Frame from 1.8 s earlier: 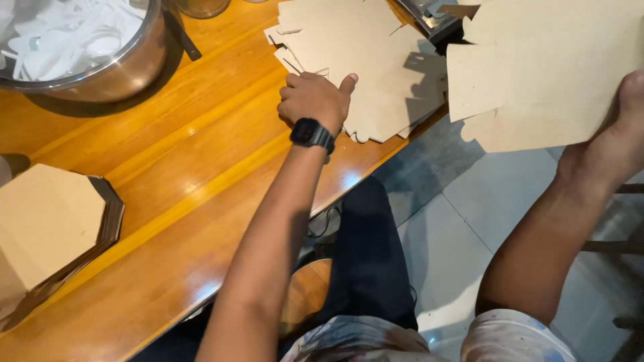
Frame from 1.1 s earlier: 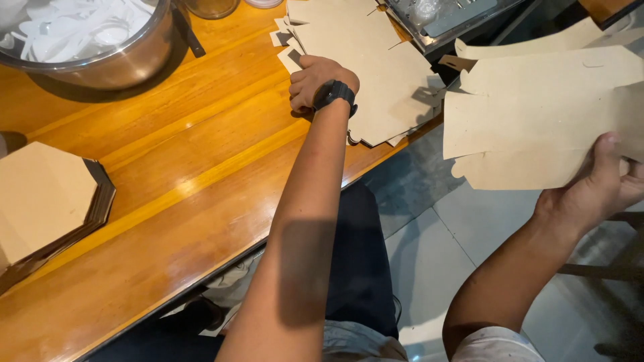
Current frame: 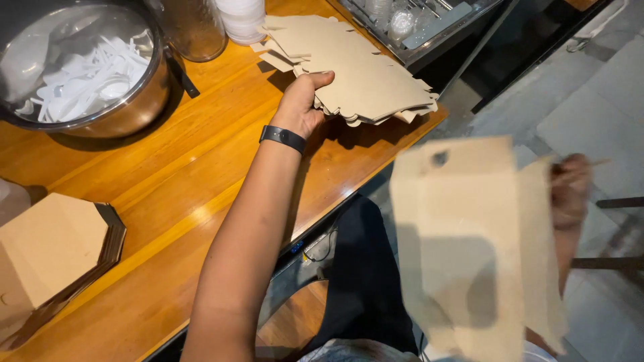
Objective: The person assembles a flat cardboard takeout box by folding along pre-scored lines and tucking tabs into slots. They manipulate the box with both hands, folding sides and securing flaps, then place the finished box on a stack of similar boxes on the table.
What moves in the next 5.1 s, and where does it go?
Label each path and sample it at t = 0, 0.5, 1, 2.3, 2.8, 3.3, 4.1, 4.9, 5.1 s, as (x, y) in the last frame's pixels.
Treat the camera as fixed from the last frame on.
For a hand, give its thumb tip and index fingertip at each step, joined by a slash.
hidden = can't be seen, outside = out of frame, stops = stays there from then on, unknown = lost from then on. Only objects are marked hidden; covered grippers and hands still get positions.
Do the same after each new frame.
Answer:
stack of flat cardboard box blanks: (350, 68) (398, 18) (319, 86) (71, 163) stops
small bunch of cardboard box blanks: (473, 246) (385, 148) hidden hidden hidden hidden hidden hidden hidden
foldable kraft cardboard takeout box: hidden hidden hidden (323, 92) (300, 102) outside outside outside outside
left hand: (332, 77)/(333, 72) (316, 27)/outside (313, 106)/(301, 93) (212, 178)/(213, 176) (182, 161)/(184, 163) outside outside outside outside
right hand: (558, 184)/(567, 171) (419, 117)/(427, 112) (407, 118)/(419, 111) (258, 91)/(281, 99) (270, 72)/(275, 85) outside outside (53, 49)/outside outside

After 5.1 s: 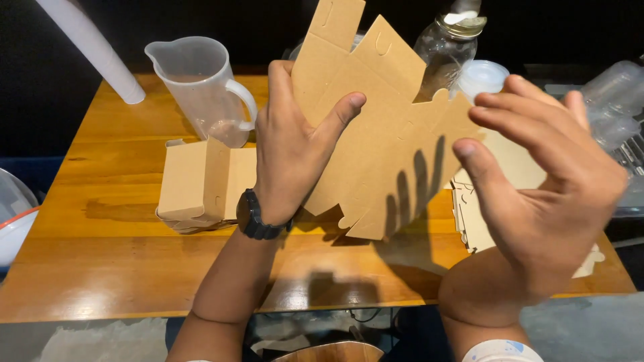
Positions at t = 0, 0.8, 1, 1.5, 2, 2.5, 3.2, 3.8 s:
foldable kraft cardboard takeout box: (377, 136) (398, 134) (395, 139) (394, 143) (393, 149) (396, 134) (383, 136) (393, 135)
left hand: (361, 96)/(306, 82) (389, 140)/(369, 72) (392, 139)/(387, 70) (380, 111)/(376, 116) (366, 100)/(330, 128) (362, 95)/(317, 80) (371, 116)/(367, 104) (340, 94)/(326, 53)
right hand: (461, 132)/(477, 117) (410, 144)/(430, 156) (410, 139)/(414, 121) (423, 79)/(479, 43) (431, 103)/(453, 75) (439, 100)/(493, 65) (385, 117)/(402, 113) (462, 69)/(499, 66)

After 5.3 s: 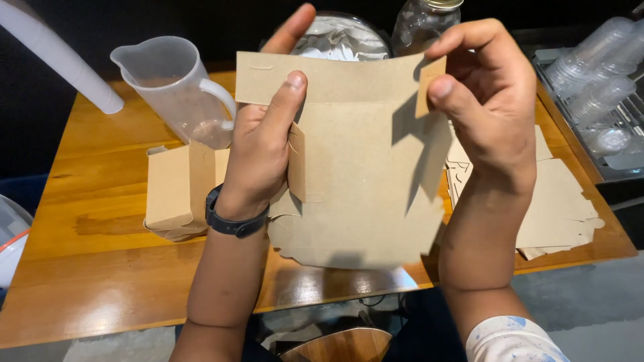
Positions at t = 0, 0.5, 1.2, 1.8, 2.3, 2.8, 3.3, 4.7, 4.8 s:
foldable kraft cardboard takeout box: (357, 166) (375, 182) (335, 131) (359, 102) (385, 169) (377, 190) (364, 79) (386, 71) (373, 65)
left hand: (299, 73)/(303, 15) (316, 132)/(347, 107) (200, 51)/(217, 91) (301, 85)/(296, 56) (285, 141)/(309, 117) (294, 168)/(311, 161) (298, 118)/(301, 85) (316, 107)/(328, 84) (330, 111)/(330, 128)
right hand: (432, 81)/(439, 51) (430, 75)/(447, 16) (432, 101)/(402, 60) (414, 101)/(436, 7) (462, 111)/(440, 97) (513, 145)/(424, 123) (435, 51)/outside (470, 91)/(491, 86) (458, 57)/(451, 50)

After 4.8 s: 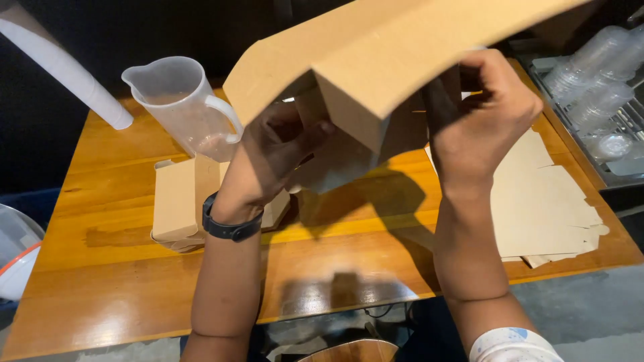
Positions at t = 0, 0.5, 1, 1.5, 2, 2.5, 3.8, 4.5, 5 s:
foldable kraft cardboard takeout box: (367, 80) (368, 70) (359, 104) (380, 116) (374, 115) (333, 101) (307, 75) (372, 53) (348, 51)
left hand: (328, 124)/(329, 141) (348, 137)/(347, 132) (301, 143)/(297, 119) (325, 169)/(274, 157) (242, 90)/(266, 64) (265, 89)/(258, 117) (184, 68)/(232, 28) (296, 102)/(284, 82) (308, 100)/(304, 63)
right hand: (448, 71)/(441, 65) (348, 156)/(360, 53) (453, 79)/(445, 35) (437, 91)/(449, 106) (398, 95)/(420, 94) (448, 49)/(386, 60) (365, 130)/(372, 65) (380, 99)/(389, 78) (330, 133)/(340, 74)

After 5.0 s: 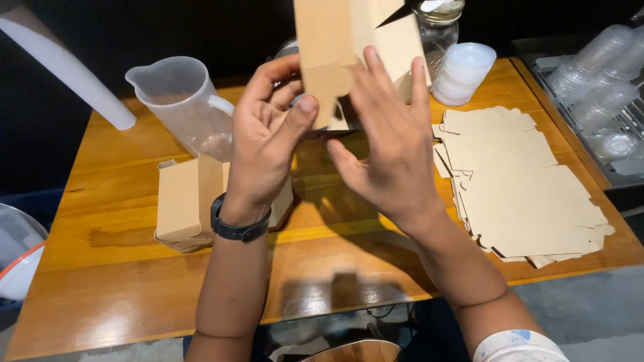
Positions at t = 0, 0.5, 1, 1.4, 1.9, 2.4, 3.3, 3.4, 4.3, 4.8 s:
foldable kraft cardboard takeout box: (352, 50) (353, 55) (420, 80) (330, 70) (343, 66) (344, 83) (328, 79) (339, 72) (390, 174) (398, 192)
left hand: (312, 100)/(308, 63) (331, 126)/(295, 28) (362, 134)/(352, 101) (252, 83)/(230, 49) (301, 98)/(300, 79) (313, 165)/(328, 153) (316, 102)/(311, 81) (314, 115)/(310, 72) (360, 127)/(329, 60) (349, 129)/(350, 123)
right hand: (333, 133)/(344, 73) (332, 129)/(329, 120) (360, 159)/(325, 73) (336, 130)/(336, 126) (353, 113)/(379, 43) (341, 122)/(356, 89) (335, 143)/(342, 82) (344, 124)/(349, 70) (396, 122)/(395, 126) (395, 126)/(396, 91)

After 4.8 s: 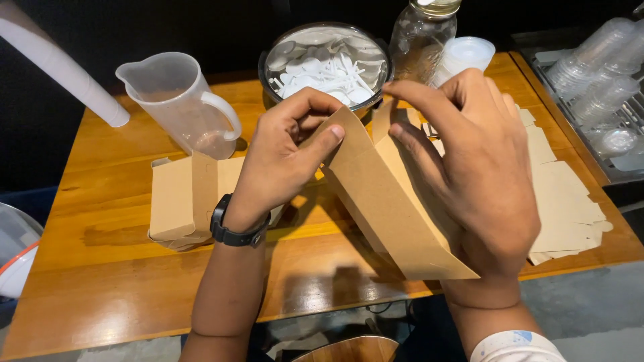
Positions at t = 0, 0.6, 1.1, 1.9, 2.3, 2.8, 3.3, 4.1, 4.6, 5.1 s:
foldable kraft cardboard takeout box: (392, 191) (395, 74) (375, 132) (337, 119) (364, 138) (356, 153) (342, 157) (374, 202) (371, 141) (369, 152)
left hand: (342, 126)/(343, 120) (337, 115)/(327, 84) (357, 131)/(374, 107) (332, 113)/(322, 105) (360, 134)/(350, 106) (338, 144)/(335, 103) (329, 128)/(336, 117) (342, 129)/(340, 128) (347, 123)/(342, 123) (352, 120)/(331, 113)
right hand: (389, 123)/(391, 87) (373, 108)/(385, 49) (410, 100)/(421, 76) (329, 152)/(328, 79) (343, 124)/(355, 80) (359, 119)/(366, 90) (345, 127)/(351, 105) (345, 140)/(347, 139) (409, 88)/(402, 84) (347, 134)/(370, 56)

